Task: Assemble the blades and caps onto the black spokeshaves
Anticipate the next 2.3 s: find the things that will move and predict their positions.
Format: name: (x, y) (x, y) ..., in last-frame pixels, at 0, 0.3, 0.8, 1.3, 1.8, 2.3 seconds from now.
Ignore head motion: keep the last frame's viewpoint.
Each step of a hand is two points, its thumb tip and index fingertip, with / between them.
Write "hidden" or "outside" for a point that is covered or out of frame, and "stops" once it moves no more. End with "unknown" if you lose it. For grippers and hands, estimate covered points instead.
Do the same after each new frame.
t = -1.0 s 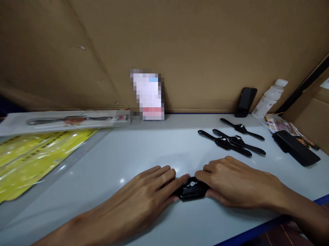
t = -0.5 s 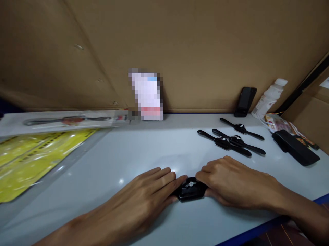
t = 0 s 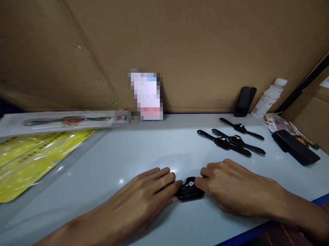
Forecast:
black spokeshave: (190, 189) (191, 189) (188, 191) (187, 191) (201, 155) (202, 143)
left hand: (175, 190)/(181, 192) (175, 191)/(178, 195) (171, 190)/(176, 199) (174, 189)/(175, 201) (168, 175)/(183, 162) (170, 180)/(185, 173)
right hand: (212, 186)/(205, 191) (211, 187)/(206, 189) (192, 183)/(193, 185) (196, 182)/(192, 188) (208, 140)/(210, 143) (245, 136)/(247, 132)

